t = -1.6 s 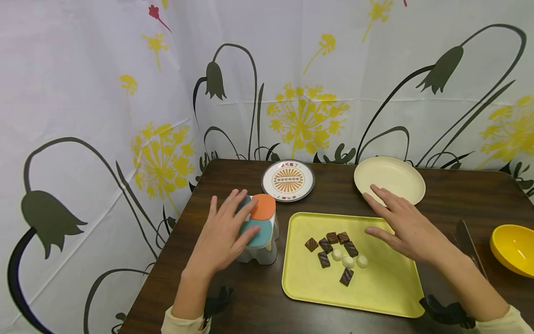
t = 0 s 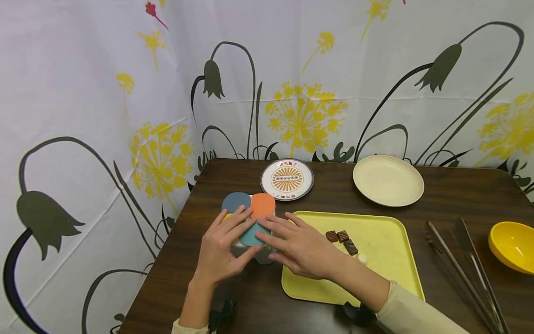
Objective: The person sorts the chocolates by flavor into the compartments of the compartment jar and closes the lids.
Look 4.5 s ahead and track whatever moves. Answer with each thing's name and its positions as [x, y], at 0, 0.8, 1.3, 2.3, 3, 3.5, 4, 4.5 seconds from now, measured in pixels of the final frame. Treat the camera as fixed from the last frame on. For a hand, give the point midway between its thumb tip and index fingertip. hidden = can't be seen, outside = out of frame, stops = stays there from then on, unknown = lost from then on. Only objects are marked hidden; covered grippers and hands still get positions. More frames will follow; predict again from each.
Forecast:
teal jar lid: [255, 233] [255, 234] [254, 235] [253, 229] [253, 218] stops
left hand: [248, 231] [248, 230] [248, 231] [247, 226] [242, 217] stops
right hand: [254, 244] [252, 239] [254, 236] [250, 227] [258, 216] [261, 215] [262, 215] [272, 219]

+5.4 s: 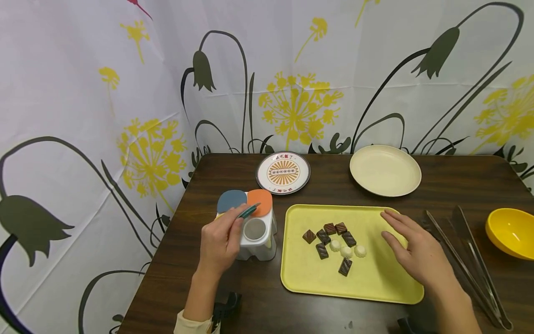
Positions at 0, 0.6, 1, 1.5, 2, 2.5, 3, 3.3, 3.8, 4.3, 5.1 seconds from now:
metal tongs: [466, 257] [466, 257] [465, 255] [465, 256] [466, 256] [469, 251] [431, 247] [402, 257] [397, 257] [396, 256] [400, 252]
right hand: [369, 222] [457, 236] [459, 244] [454, 253] [450, 252] [455, 245] [416, 247] [392, 258] [387, 260] [387, 258] [390, 253]

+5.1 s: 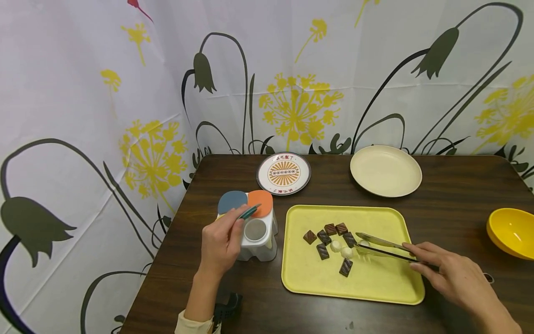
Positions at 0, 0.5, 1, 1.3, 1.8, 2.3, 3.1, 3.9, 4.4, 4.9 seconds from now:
metal tongs: [400, 251] [380, 243] [348, 231] [325, 227] [296, 226] [294, 226] [295, 226] [356, 235] [377, 249] [384, 253]
round white chocolate: [364, 246] [341, 238] [308, 230] [285, 228] [258, 229] [256, 229] [266, 248] stops
right hand: [391, 253] [372, 245] [341, 235] [319, 228] [290, 227] [287, 227] [290, 226] [348, 236] [368, 251] [374, 254]

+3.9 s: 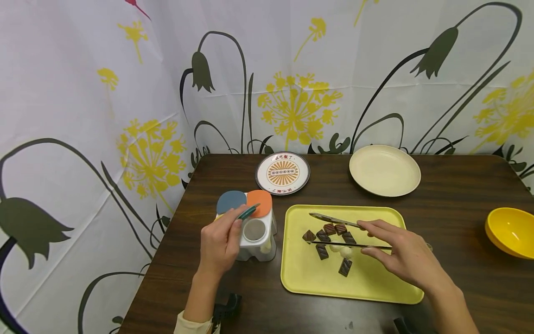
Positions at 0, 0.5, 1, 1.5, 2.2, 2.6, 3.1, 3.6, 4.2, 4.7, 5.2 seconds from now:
metal tongs: [355, 235] [377, 249] [383, 253] [386, 256] [385, 255] [386, 252] [380, 248] [350, 235] [304, 226] [295, 226] [294, 225]
round white chocolate: [346, 252] [346, 252] [346, 252] [346, 252] [347, 251] [347, 247] [340, 242] [312, 233] [264, 229] [255, 230] [260, 251]
right hand: [348, 236] [367, 251] [373, 254] [376, 256] [374, 256] [377, 253] [375, 249] [349, 237] [301, 225] [290, 227] [289, 225]

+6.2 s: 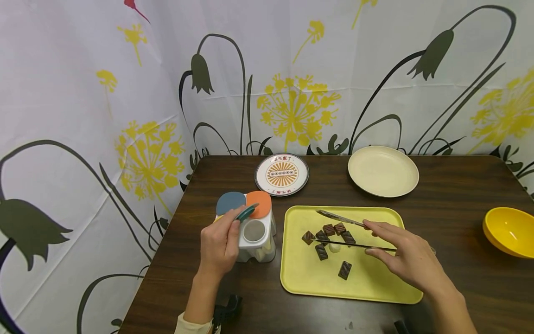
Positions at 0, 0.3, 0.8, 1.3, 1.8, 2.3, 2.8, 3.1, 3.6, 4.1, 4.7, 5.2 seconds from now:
metal tongs: [360, 235] [367, 243] [371, 251] [368, 250] [369, 251] [371, 250] [371, 246] [365, 241] [359, 237] [344, 227] [313, 222] [294, 223]
round white chocolate: [335, 247] [335, 247] [335, 247] [335, 247] [334, 246] [335, 247] [336, 243] [326, 237] [320, 234] [304, 227] [273, 226] [256, 229]
right hand: [352, 236] [358, 245] [359, 251] [357, 250] [358, 250] [360, 249] [363, 246] [360, 243] [355, 239] [342, 228] [312, 222] [290, 221]

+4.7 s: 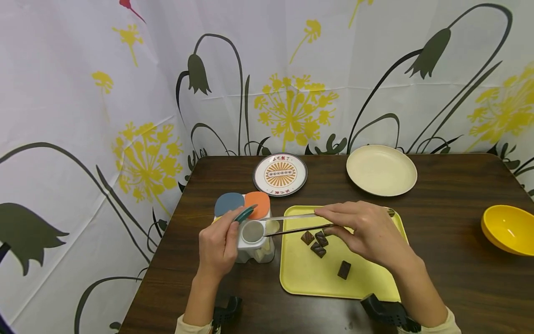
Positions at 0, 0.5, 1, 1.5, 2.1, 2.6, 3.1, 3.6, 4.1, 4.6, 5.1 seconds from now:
metal tongs: [311, 223] [293, 223] [292, 224] [297, 225] [335, 223] [378, 227] [425, 229] [451, 241] [454, 247] stops
round white chocolate: [272, 227] [254, 230] [258, 249] hidden hidden hidden hidden hidden hidden hidden hidden
right hand: [310, 223] [289, 222] [287, 224] [294, 224] [330, 224] [371, 229] [417, 230] [445, 239] [445, 247] stops

